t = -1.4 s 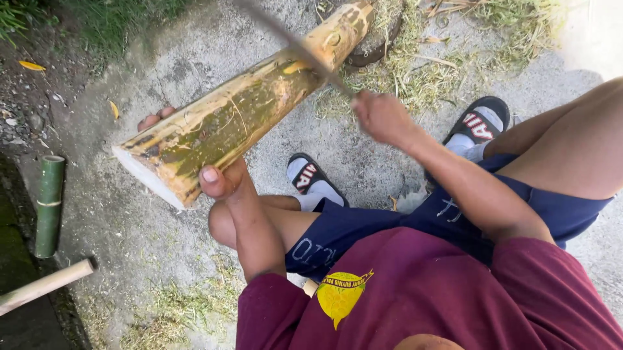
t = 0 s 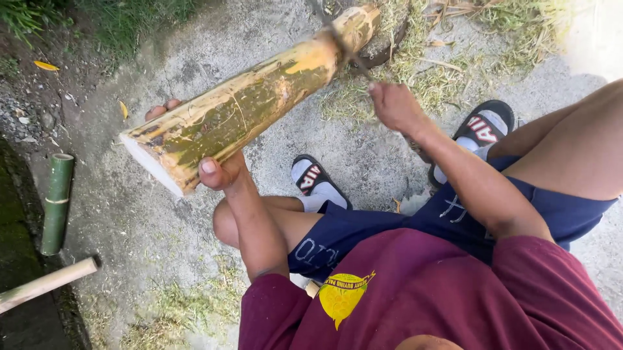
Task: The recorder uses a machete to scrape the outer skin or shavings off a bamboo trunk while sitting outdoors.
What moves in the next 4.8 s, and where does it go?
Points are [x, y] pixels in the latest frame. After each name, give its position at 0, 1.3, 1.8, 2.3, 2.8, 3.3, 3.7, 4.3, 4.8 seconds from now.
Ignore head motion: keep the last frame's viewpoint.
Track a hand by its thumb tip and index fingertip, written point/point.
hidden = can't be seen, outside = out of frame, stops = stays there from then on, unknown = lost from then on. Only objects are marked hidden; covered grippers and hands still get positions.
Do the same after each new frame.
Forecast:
long-bladed machete: [350, 54] [350, 40] [297, 68] [288, 77] [327, 50] [308, 60] [289, 85] [329, 45] [292, 87]
left hand: [205, 157]/[142, 124] [238, 150]/[214, 130] [234, 163]/[166, 118] [233, 172]/[166, 121] [241, 166]/[178, 118] [235, 182]/[171, 128] [243, 174]/[153, 136] [244, 175]/[156, 134] [224, 179]/[148, 138]
right hand: [365, 92]/[376, 102] [376, 79]/[379, 85] [344, 110]/[355, 112] [344, 118]/[354, 119] [360, 92]/[370, 97] [354, 104]/[363, 114] [345, 121]/[360, 120] [365, 91]/[371, 101] [343, 121]/[356, 118]

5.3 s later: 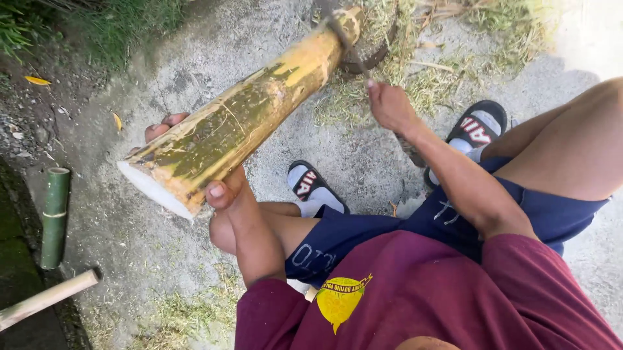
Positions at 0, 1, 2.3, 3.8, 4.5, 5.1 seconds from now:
long-bladed machete: [352, 52] [277, 92] [284, 89] [307, 81] [307, 62] [355, 48]
left hand: [213, 191]/[139, 149] [212, 169]/[147, 147] [213, 170]/[143, 141] [210, 169]/[143, 139] [202, 172]/[133, 143] [204, 180]/[140, 147]
right hand: [370, 79]/[377, 105] [335, 123]/[347, 122] [335, 127]/[345, 132] [348, 110]/[358, 111] [347, 94]/[360, 104] [372, 77]/[379, 100]

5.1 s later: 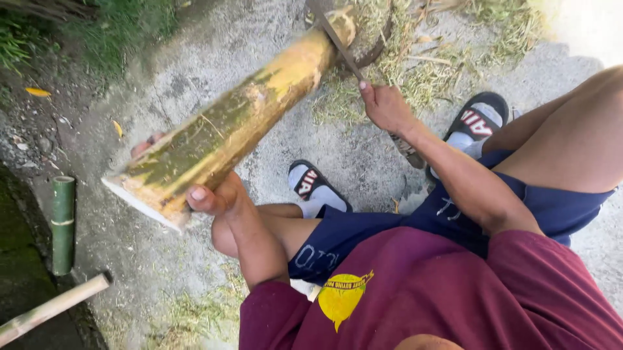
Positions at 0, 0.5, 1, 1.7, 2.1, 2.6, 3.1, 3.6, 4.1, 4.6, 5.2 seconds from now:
thick partly peeled bamboo trunk: [234, 121] [237, 124] [248, 123] [238, 125] [240, 127] [237, 121] [238, 123] [233, 131] [237, 124] [234, 128] [229, 128]
long-bladed machete: [345, 53] [265, 96] [292, 71] [312, 60] [339, 57] [272, 95] [331, 61] [323, 58] [303, 58] [331, 53] [310, 65]
left hand: [197, 197]/[134, 168] [216, 184]/[163, 168] [226, 181]/[157, 156] [218, 180]/[147, 161] [213, 180]/[141, 162] [201, 176]/[132, 165] [202, 176]/[140, 167] [202, 196]/[137, 180] [201, 194]/[131, 175] [201, 191]/[135, 173] [207, 178]/[133, 160]
right hand: [363, 81]/[372, 103] [323, 134]/[334, 136] [331, 107]/[341, 115] [342, 93]/[352, 108] [360, 89]/[366, 115] [323, 128]/[337, 130] [349, 87]/[357, 111] [348, 91]/[358, 110] [341, 97]/[352, 111] [355, 87]/[365, 106] [341, 103]/[351, 121]

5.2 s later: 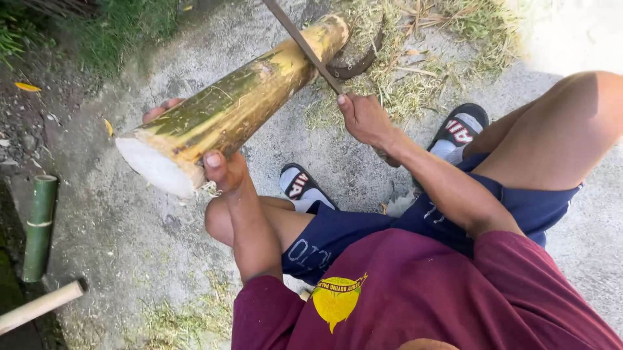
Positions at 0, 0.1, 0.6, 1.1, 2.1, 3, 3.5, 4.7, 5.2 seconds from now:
thick partly peeled bamboo trunk: [236, 105] [236, 107] [234, 106] [221, 106] [248, 114] [247, 110] stops
long-bladed machete: [313, 58] [310, 58] [301, 65] [376, 58] [269, 85] [290, 65] [328, 54] [345, 50] [290, 74]
left hand: [212, 153]/[135, 131] [209, 156]/[150, 123] [208, 152]/[152, 115] [176, 151]/[123, 128] [243, 169]/[151, 154] [237, 165]/[158, 136] [241, 158]/[161, 133] [244, 178]/[146, 158] [235, 174]/[137, 151]
right hand: [342, 97]/[350, 116] [340, 96]/[348, 114] [338, 104]/[345, 112] [383, 72]/[375, 100] [326, 115]/[338, 118] [336, 100]/[351, 116] [344, 98]/[355, 110] [358, 79]/[366, 100] [341, 113]/[351, 127]

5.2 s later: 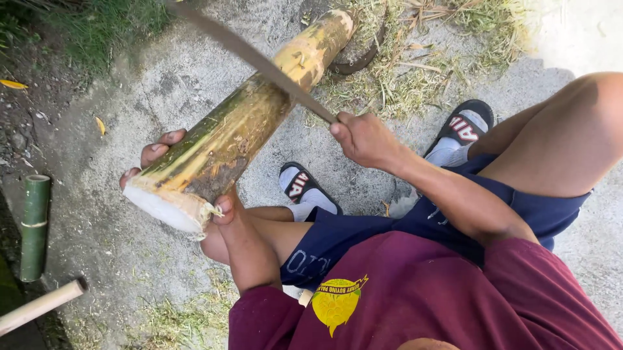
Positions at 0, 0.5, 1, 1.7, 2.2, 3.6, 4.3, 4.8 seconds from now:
thick partly peeled bamboo trunk: [241, 124] [248, 120] [244, 122] [244, 123] [246, 119] [221, 117] [229, 128] [235, 119]
long-bladed machete: [282, 81] [315, 64] [306, 64] [336, 55] [286, 74] [365, 71] [268, 74] [266, 68]
left hand: [228, 195]/[123, 175] [242, 189]/[135, 168] [231, 195]/[126, 168] [225, 193]/[120, 177] [213, 194]/[123, 167] [197, 169]/[110, 162] [224, 177]/[122, 184] [228, 176]/[111, 174]
right hand: [337, 120]/[347, 133] [343, 112]/[354, 116] [343, 107]/[356, 120] [352, 84]/[358, 107] [341, 109]/[345, 122] [380, 107]/[381, 109] [340, 108]/[329, 89] [341, 107]/[329, 94]

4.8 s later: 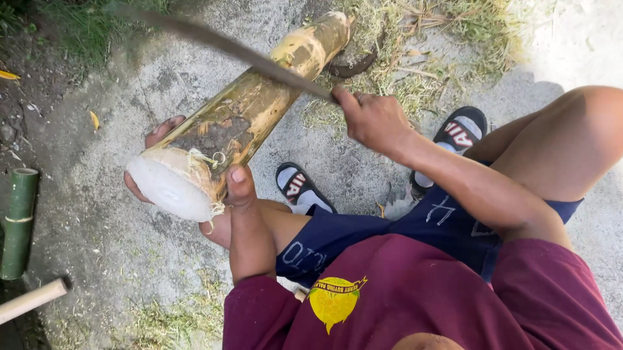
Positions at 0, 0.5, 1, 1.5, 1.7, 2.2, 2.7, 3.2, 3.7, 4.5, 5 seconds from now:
long-bladed machete: [273, 70] [294, 62] [290, 80] [302, 64] [273, 96] [340, 61] [291, 68] [290, 81] [310, 63] [307, 58] [271, 85]
left hand: [236, 165]/[117, 163] [227, 169]/[115, 173] [227, 171]/[117, 170] [225, 178]/[124, 167] [218, 187]/[115, 178] [227, 181]/[121, 175] [211, 179]/[115, 177] [213, 173]/[117, 173] [210, 172]/[118, 180] [208, 170]/[119, 176] [197, 168]/[158, 142]
right hand: [345, 110]/[333, 97] [355, 106]/[346, 90] [353, 109]/[344, 95] [354, 105]/[348, 89] [349, 121]/[339, 102] [368, 100]/[365, 89] [350, 111]/[345, 94] [346, 109]/[339, 99] [352, 101]/[350, 90] [349, 102]/[348, 91] [339, 114]/[332, 101]

